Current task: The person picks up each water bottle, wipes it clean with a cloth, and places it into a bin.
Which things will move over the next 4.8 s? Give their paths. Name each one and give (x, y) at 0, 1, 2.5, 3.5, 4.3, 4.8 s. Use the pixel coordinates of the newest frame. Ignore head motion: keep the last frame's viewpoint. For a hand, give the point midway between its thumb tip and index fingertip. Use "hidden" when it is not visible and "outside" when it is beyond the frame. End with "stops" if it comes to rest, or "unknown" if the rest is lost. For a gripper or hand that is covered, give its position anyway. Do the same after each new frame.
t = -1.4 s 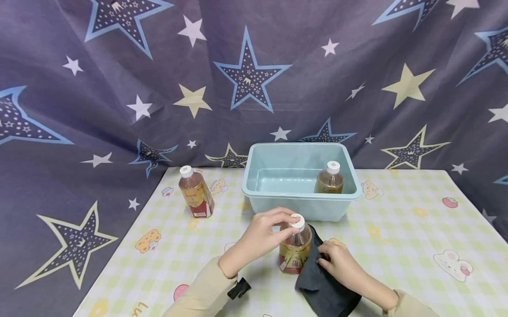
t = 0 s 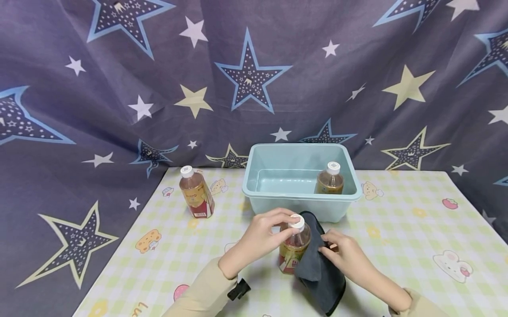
dark gray cloth: (321, 264) (322, 269) (322, 273) (329, 274) (336, 269) (336, 269)
right hand: (311, 245) (310, 249) (309, 251) (318, 252) (331, 253) (331, 253)

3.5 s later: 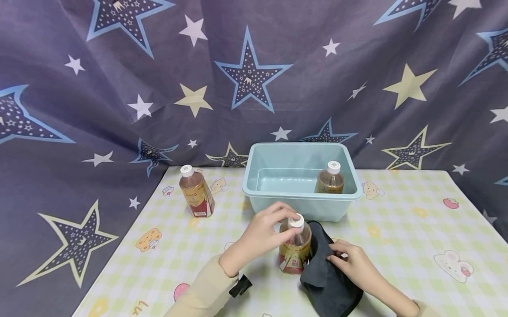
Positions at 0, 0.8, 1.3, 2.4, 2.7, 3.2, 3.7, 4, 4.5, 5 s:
dark gray cloth: (329, 274) (336, 269) (335, 269) (333, 266) (330, 262) (324, 255) (321, 256) (322, 263) (323, 277) (324, 281)
right hand: (318, 252) (331, 253) (331, 252) (327, 249) (325, 244) (317, 236) (312, 237) (312, 245) (310, 253) (310, 255)

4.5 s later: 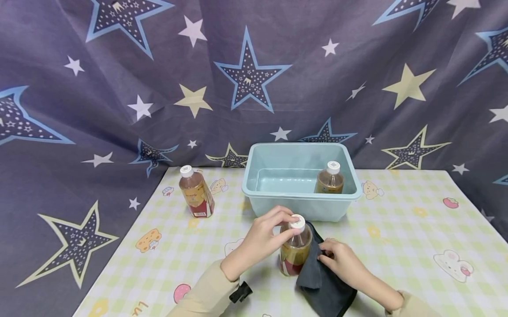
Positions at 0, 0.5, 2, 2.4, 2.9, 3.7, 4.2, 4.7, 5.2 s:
dark gray cloth: (323, 277) (324, 281) (323, 277) (324, 282) (320, 265) (320, 259) (321, 271) (323, 281) (323, 280)
right hand: (310, 253) (309, 255) (310, 254) (310, 258) (309, 244) (310, 239) (309, 248) (309, 258) (309, 256)

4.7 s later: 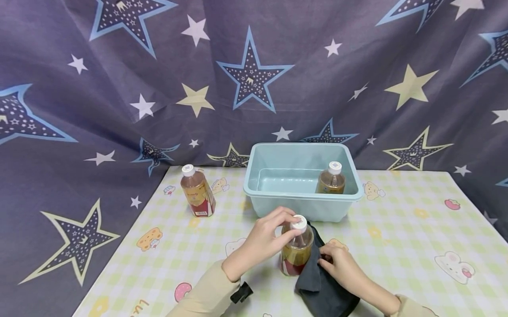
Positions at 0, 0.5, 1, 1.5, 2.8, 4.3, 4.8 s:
dark gray cloth: (324, 281) (324, 281) (328, 274) (333, 270) (333, 271) (330, 258) (324, 257)
right hand: (310, 258) (310, 256) (318, 253) (325, 251) (325, 252) (324, 240) (315, 238)

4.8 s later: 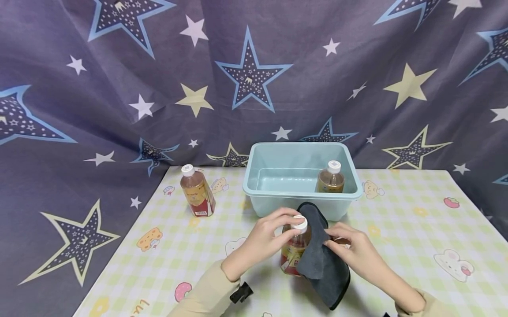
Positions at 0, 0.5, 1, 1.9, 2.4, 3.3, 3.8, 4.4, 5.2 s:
dark gray cloth: (323, 256) (322, 266) (325, 281) (323, 261) (323, 261) (324, 282) (321, 265) (322, 260) (325, 280)
right hand: (315, 238) (312, 247) (311, 259) (312, 241) (313, 242) (311, 258) (313, 244) (313, 240) (311, 258)

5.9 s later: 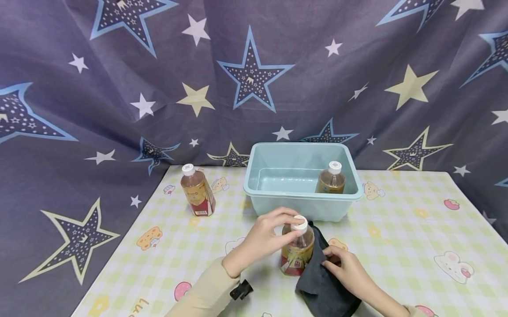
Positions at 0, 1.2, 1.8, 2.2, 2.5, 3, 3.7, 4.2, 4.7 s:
tea bottle with white cap: (297, 248) (301, 187) (305, 158) (306, 158) (305, 162) (304, 170) (303, 179) stops
left hand: (296, 226) (302, 156) (306, 125) (307, 127) (305, 134) (303, 145) (302, 160) (301, 166) (301, 168)

